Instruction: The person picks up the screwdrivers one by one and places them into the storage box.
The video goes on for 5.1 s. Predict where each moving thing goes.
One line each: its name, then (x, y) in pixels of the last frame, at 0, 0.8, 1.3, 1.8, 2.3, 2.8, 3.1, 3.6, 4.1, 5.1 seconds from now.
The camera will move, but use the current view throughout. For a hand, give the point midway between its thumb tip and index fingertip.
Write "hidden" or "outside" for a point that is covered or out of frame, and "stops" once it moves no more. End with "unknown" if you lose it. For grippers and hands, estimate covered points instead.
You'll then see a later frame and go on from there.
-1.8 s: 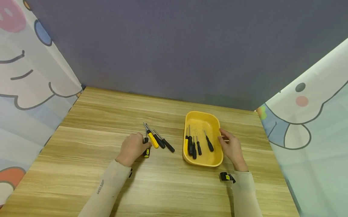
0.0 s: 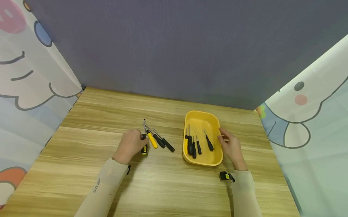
black screwdriver with yellow markings: (145, 138) (165, 132) (183, 131) (195, 139) (199, 144) stops
left hand: (141, 146) (163, 140) (181, 137) (195, 142) (194, 143) (182, 138) (169, 137) (154, 140) (149, 142) (149, 141)

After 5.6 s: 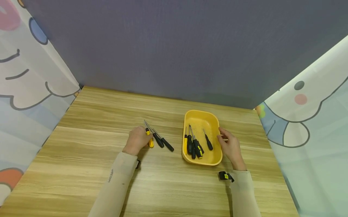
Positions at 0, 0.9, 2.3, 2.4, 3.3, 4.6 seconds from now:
yellow-handled screwdriver: (148, 134) (171, 132) (193, 138) stops
left hand: (148, 141) (169, 140) (184, 142) (179, 142) (153, 143) (153, 138)

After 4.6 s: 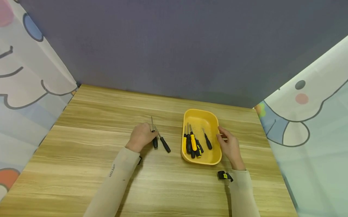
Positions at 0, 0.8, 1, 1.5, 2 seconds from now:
thick black screwdriver: (154, 134) (175, 130) (182, 131) (200, 140) (201, 149)
left hand: (152, 138) (174, 134) (182, 135) (200, 144) (204, 144)

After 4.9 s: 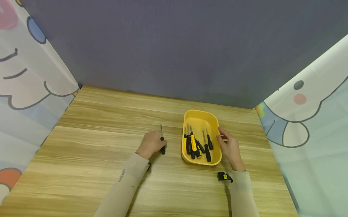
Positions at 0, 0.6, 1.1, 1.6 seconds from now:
slim black screwdriver: (162, 140) (167, 135) (178, 134) (188, 137)
left hand: (161, 147) (164, 143) (176, 142) (186, 143)

